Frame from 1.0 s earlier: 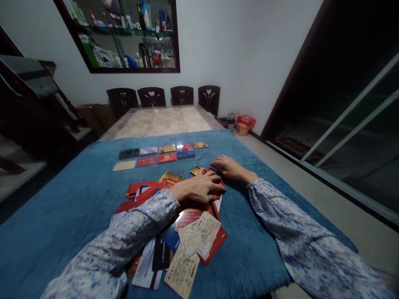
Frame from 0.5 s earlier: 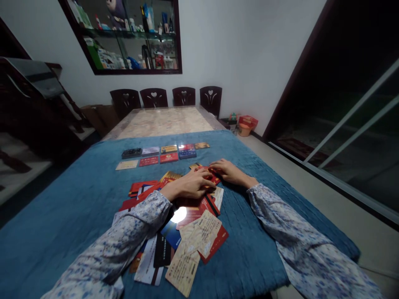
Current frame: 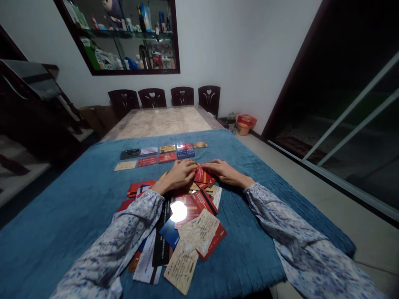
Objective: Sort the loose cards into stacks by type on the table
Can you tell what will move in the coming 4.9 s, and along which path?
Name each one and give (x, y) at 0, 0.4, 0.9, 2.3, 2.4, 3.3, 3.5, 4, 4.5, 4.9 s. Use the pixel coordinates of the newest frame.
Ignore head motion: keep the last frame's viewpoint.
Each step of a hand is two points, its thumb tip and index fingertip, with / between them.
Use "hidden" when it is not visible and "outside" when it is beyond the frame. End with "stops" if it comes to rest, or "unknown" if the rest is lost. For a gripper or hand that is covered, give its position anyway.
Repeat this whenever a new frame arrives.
red card with white text and gold stripes: (203, 175) (204, 176) (205, 177) (205, 169) (204, 169) (201, 166) stops
left hand: (195, 173)/(200, 170) (194, 173)/(197, 171) (203, 181)/(199, 179) (195, 171)/(198, 172) (193, 170)/(198, 170) (191, 173)/(199, 163) (190, 173)/(199, 162) stops
right hand: (213, 172)/(199, 168) (210, 174)/(202, 170) (209, 175)/(202, 170) (210, 168)/(208, 169) (210, 167)/(208, 168) (211, 169)/(205, 162) (211, 169)/(204, 161) stops

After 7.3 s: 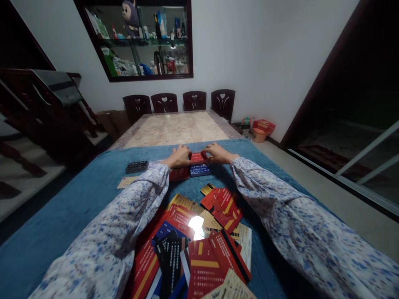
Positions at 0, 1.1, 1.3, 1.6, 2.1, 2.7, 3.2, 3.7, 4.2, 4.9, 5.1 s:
red card with white text and gold stripes: (227, 209) (227, 209) (227, 209) (227, 209) (227, 209) (227, 209) (227, 209) (227, 209) (227, 207) (226, 202) (226, 201)
left hand: (192, 163)/(190, 161) (190, 165)/(190, 166) (189, 165)/(191, 165) (190, 165)/(192, 164) (190, 164)/(193, 164) (192, 160)/(195, 160) (198, 170)/(200, 174) (210, 187)/(211, 190) (220, 203)/(221, 203) (221, 207)/(214, 207) (222, 208)/(214, 208)
right hand: (205, 161)/(201, 155) (205, 162)/(202, 161) (205, 162)/(202, 161) (205, 161)/(202, 161) (206, 161)/(202, 161) (211, 157)/(205, 157) (218, 166)/(214, 168) (225, 180)/(222, 183) (229, 194)/(221, 193) (233, 200)/(224, 193) (233, 200)/(222, 192)

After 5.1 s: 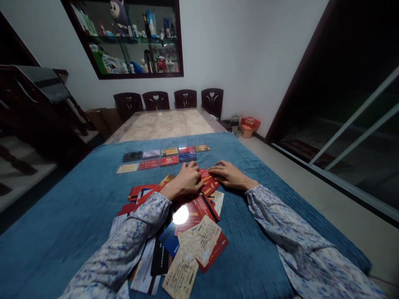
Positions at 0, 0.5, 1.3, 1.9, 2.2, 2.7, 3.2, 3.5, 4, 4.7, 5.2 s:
red card with white text and gold stripes: (207, 178) (207, 176) (206, 171) (206, 168) (206, 168) (205, 169) (205, 169) (204, 169) (204, 169) (202, 169) (197, 165)
left hand: (204, 183)/(198, 185) (202, 182)/(197, 186) (197, 170)/(200, 173) (194, 175)/(202, 165) (194, 174)/(201, 163) (194, 174)/(200, 163) (195, 176)/(200, 166) (194, 176)/(199, 166) (194, 176)/(198, 167) (194, 175)/(194, 172) (189, 172)/(190, 167)
right hand: (214, 178)/(206, 174) (213, 176)/(207, 175) (216, 168)/(208, 167) (212, 172)/(207, 164) (212, 173)/(206, 163) (210, 174)/(206, 162) (211, 174)/(206, 162) (212, 174)/(207, 163) (212, 174)/(206, 165) (211, 174)/(207, 166) (207, 170)/(204, 165)

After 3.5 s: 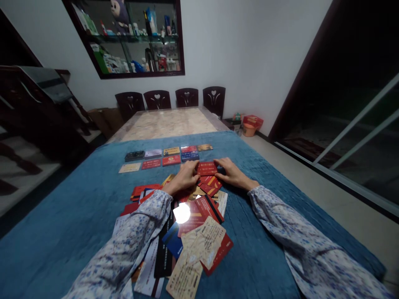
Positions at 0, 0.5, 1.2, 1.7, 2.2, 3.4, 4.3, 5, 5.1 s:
red card with white text and gold stripes: (207, 169) (207, 169) (205, 169) (199, 164) (194, 155) (189, 144) (188, 146) stops
left hand: (197, 176)/(202, 165) (197, 175)/(200, 166) (197, 175)/(196, 171) (192, 172)/(192, 166) (186, 163)/(187, 158) (184, 150)/(182, 148) (182, 153)/(182, 153) stops
right hand: (215, 174)/(209, 162) (214, 174)/(208, 165) (213, 174)/(210, 166) (209, 170)/(206, 165) (203, 161)/(197, 155) (195, 150)/(196, 147) (196, 153)/(195, 149) stops

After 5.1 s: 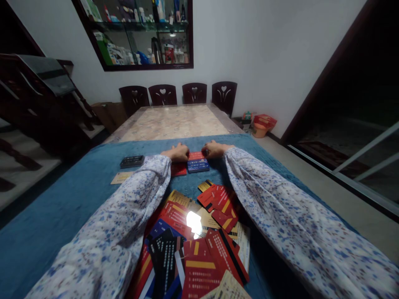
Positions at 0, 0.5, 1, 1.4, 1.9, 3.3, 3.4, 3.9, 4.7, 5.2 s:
red card with white text and gold stripes: (222, 201) (222, 201) (222, 201) (222, 201) (222, 201) (220, 192) (220, 191) (221, 186) (217, 182) (215, 184)
left hand: (187, 161)/(187, 160) (185, 157)/(191, 152) (192, 160)/(196, 159) (198, 175)/(203, 174) (212, 198)/(217, 197) (214, 205)/(207, 206) (213, 202)/(208, 206) (207, 189)/(211, 191) (203, 190)/(210, 178) (204, 192)/(210, 178)
right hand: (204, 160)/(203, 157) (207, 157)/(202, 150) (211, 153)/(207, 153) (221, 165)/(216, 167) (227, 183)/(221, 183) (230, 201)/(222, 193) (231, 198)/(223, 193) (234, 188)/(226, 185) (229, 190)/(221, 176) (227, 192)/(220, 176)

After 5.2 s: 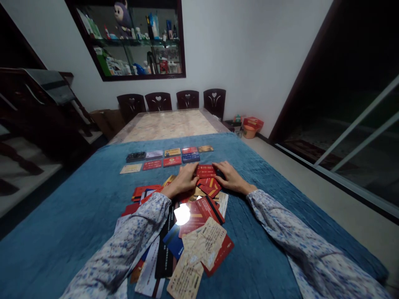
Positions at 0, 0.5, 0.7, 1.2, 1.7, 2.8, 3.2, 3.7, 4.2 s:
red card with white text and gold stripes: (206, 172) (206, 170) (206, 170) (206, 172) (205, 171) (192, 151) (190, 147) (189, 149) (189, 151)
left hand: (197, 177)/(200, 166) (197, 178)/(201, 167) (197, 178)/(200, 167) (197, 178)/(199, 172) (197, 177)/(198, 172) (184, 156)/(185, 153) (183, 152)/(183, 149) (184, 153)/(183, 151) (182, 154)/(182, 154)
right hand: (215, 176)/(209, 165) (214, 177)/(209, 164) (214, 177)/(209, 165) (214, 176)/(209, 167) (214, 176)/(208, 167) (203, 154)/(200, 151) (199, 150)/(196, 148) stops

